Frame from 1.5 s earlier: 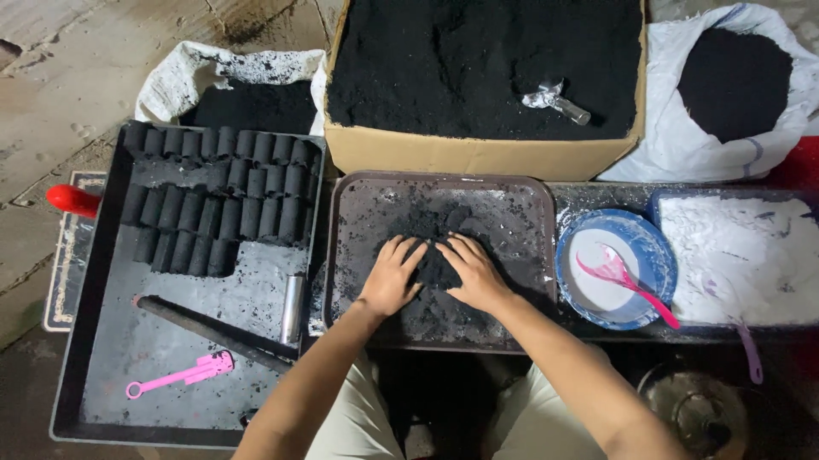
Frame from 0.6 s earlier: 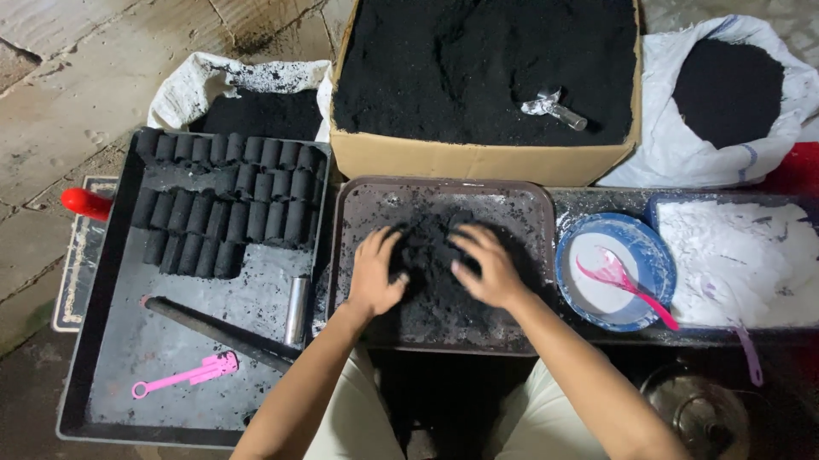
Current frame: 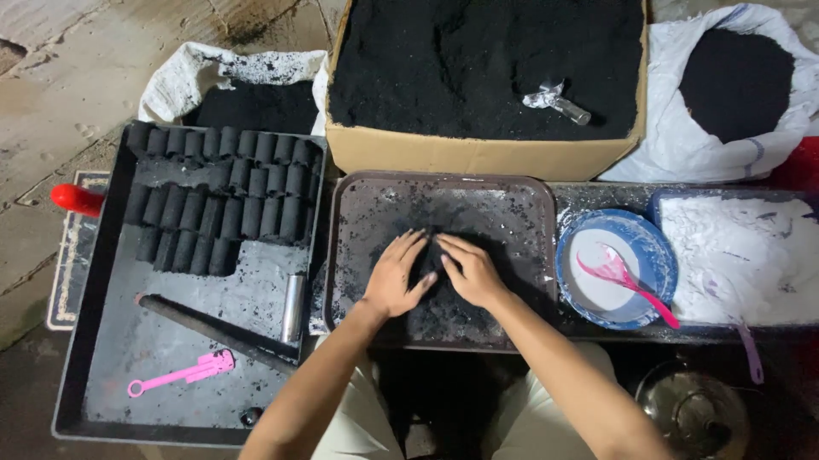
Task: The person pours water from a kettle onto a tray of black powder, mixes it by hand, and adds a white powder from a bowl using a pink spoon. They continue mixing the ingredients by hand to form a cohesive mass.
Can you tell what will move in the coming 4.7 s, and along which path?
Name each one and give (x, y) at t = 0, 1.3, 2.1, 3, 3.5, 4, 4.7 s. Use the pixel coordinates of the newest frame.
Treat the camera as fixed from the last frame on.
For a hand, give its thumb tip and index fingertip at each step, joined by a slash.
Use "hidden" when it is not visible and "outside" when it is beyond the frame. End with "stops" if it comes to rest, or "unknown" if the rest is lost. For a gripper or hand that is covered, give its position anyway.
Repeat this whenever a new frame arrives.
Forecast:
left hand: (437, 279)/(426, 240) (428, 328)/(413, 243) (444, 267)/(428, 233) (417, 242)/(416, 241) (433, 276)/(413, 236) (414, 288)/(419, 240) (414, 271)/(411, 245)
right hand: (442, 257)/(434, 241) (452, 322)/(451, 242) (427, 300)/(424, 235) (439, 270)/(431, 245) (440, 283)/(448, 236) (443, 288)/(434, 243) (445, 267)/(440, 249)

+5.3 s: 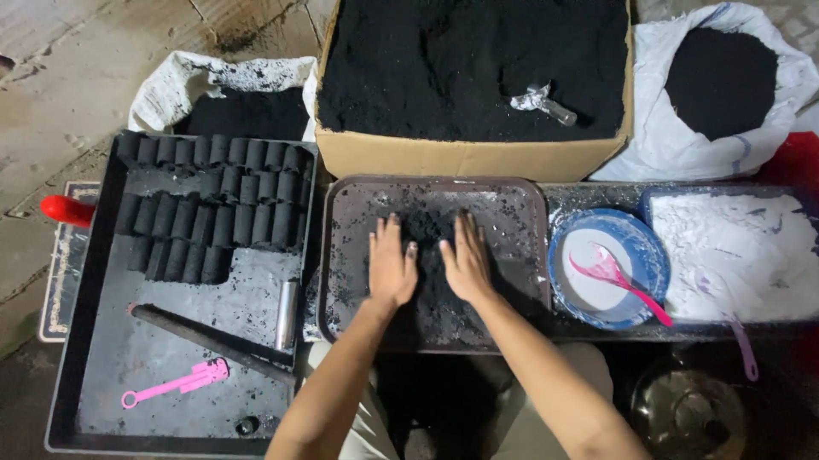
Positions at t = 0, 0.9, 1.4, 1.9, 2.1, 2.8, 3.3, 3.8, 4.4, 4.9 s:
left hand: (414, 243)/(401, 222) (421, 245)/(415, 252) (425, 268)/(406, 228) (425, 299)/(408, 230) (418, 294)/(421, 243) (417, 285)/(418, 241) (421, 261)/(402, 232) (414, 266)/(409, 245) (415, 262)/(409, 245) (445, 281)/(437, 237)
right hand: (442, 243)/(455, 217) (427, 240)/(441, 259) (428, 289)/(447, 229) (436, 307)/(444, 232) (434, 294)/(436, 237) (458, 273)/(440, 241) (424, 302)/(424, 233) (424, 276)/(422, 247) (441, 269)/(446, 260) (447, 295)/(451, 238)

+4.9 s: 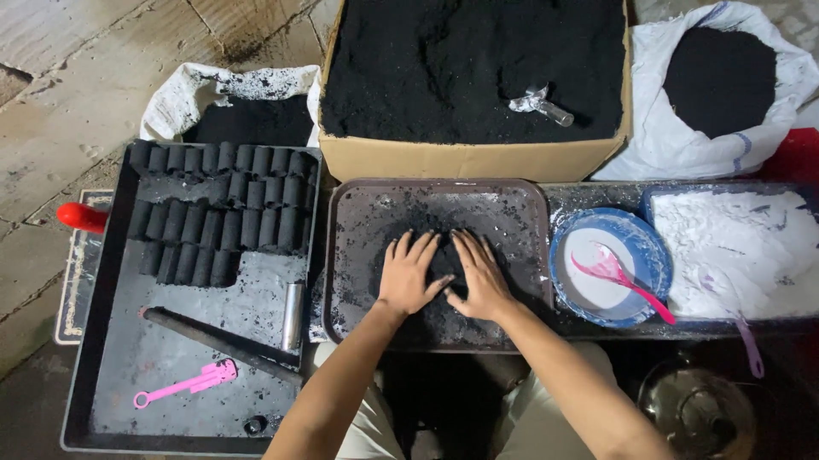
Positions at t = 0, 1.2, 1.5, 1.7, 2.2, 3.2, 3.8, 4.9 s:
mound of black powder mixture: (439, 266) (434, 264) (430, 265) (434, 260) (428, 253) (427, 260) (427, 259) (434, 266)
left hand: (447, 279)/(438, 236) (438, 291)/(428, 245) (402, 266)/(381, 234) (418, 248)/(404, 223) (420, 254)/(414, 227) (414, 261)/(405, 228) (431, 259)/(419, 236) (440, 290)/(427, 242)
right hand: (449, 293)/(451, 236) (441, 294)/(442, 237) (461, 266)/(489, 231) (443, 261)/(469, 228) (424, 271)/(436, 223) (419, 304)/(439, 227) (431, 263)/(423, 240) (442, 288)/(441, 248)

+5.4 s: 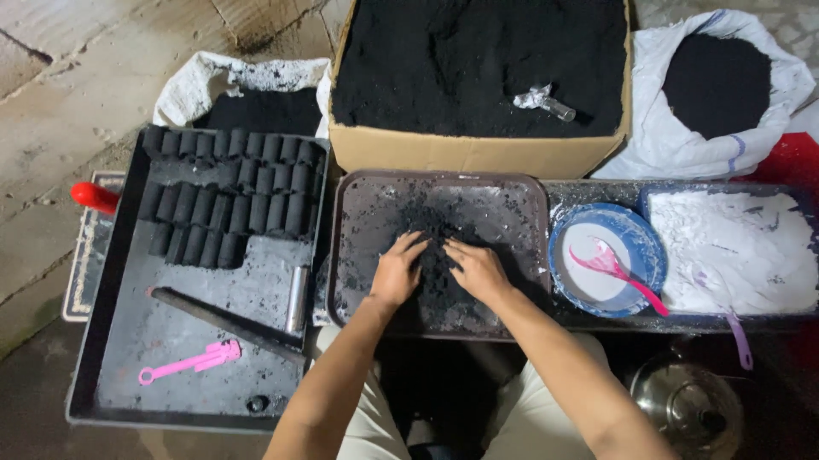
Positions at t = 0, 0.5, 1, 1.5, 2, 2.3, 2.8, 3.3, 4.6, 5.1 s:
blue plastic bowl: (607, 259) (607, 259) (607, 259) (607, 259) (607, 259) (607, 259) (604, 259) (575, 249) (456, 321) (455, 318)
pink plastic spoon: (616, 268) (616, 268) (616, 268) (616, 268) (616, 268) (616, 268) (618, 268) (597, 259) (476, 289) (486, 289)
left hand: (418, 267)/(428, 243) (426, 284)/(426, 252) (433, 273)/(423, 254) (426, 285)/(416, 265) (519, 274)/(510, 266) (539, 250)/(530, 247) (544, 249)/(530, 250) (520, 239)/(506, 235) (399, 301)/(389, 281) (393, 300)/(381, 275)
right hand: (453, 267)/(441, 247) (467, 247)/(473, 250) (468, 255)/(471, 248) (475, 271)/(478, 260) (602, 275)/(613, 273) (658, 297)/(676, 296) (632, 287)/(647, 296) (623, 280)/(631, 282) (486, 300)/(499, 291) (499, 309)/(509, 294)

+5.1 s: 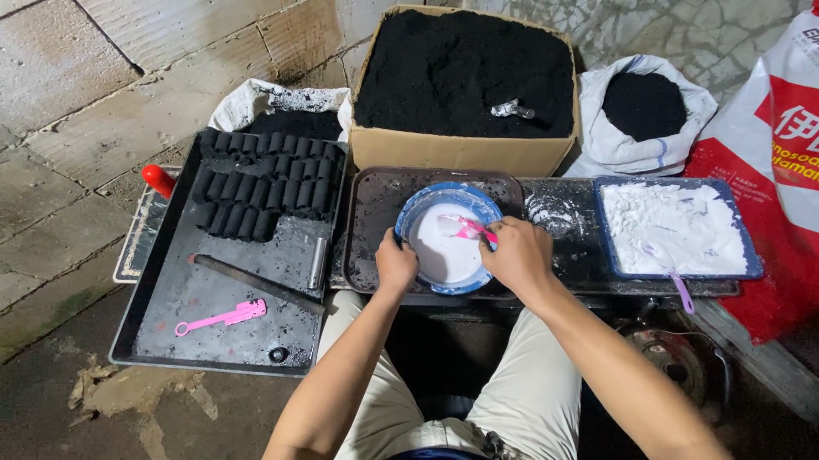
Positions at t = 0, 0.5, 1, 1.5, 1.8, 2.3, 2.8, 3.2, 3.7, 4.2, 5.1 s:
pink plastic spoon: (472, 229) (475, 220) (480, 221) (477, 233) (471, 241) (464, 253) (465, 270) (473, 239) (475, 231) (480, 249) (457, 261)
right hand: (482, 243)/(490, 235) (491, 242)/(495, 229) (488, 239)/(499, 240) (486, 244)/(494, 247) (485, 251)/(493, 256) (475, 261)/(495, 277) (475, 277)/(476, 273) (488, 262)/(488, 248) (492, 249)/(504, 253) (489, 263)/(498, 261) (465, 267)/(471, 271)

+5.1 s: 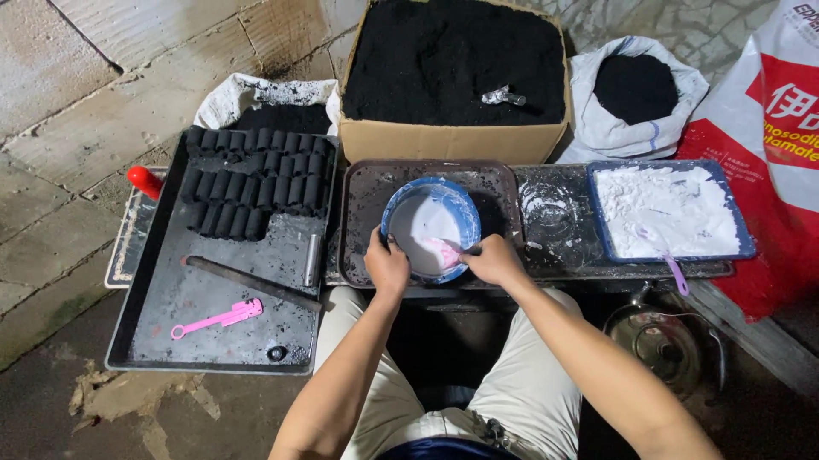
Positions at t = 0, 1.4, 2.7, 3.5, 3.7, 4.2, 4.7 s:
blue plastic bowl: (431, 230) (425, 234) (406, 204) (374, 189) (371, 189) (363, 180) (366, 177)
pink plastic spoon: (450, 253) (421, 237) (435, 199) (466, 198) (472, 205) (461, 202) (456, 194)
left hand: (386, 234)/(381, 225) (383, 234)/(377, 227) (366, 216)/(359, 206) (335, 205)/(328, 197) (333, 205)/(326, 197) (323, 197)/(317, 190) (326, 196)/(319, 188)
right hand: (459, 259)/(465, 262) (432, 242)/(437, 248) (455, 209)/(459, 218) (484, 204)/(490, 208) (490, 213)/(495, 214) (474, 213)/(479, 208) (474, 215)/(474, 202)

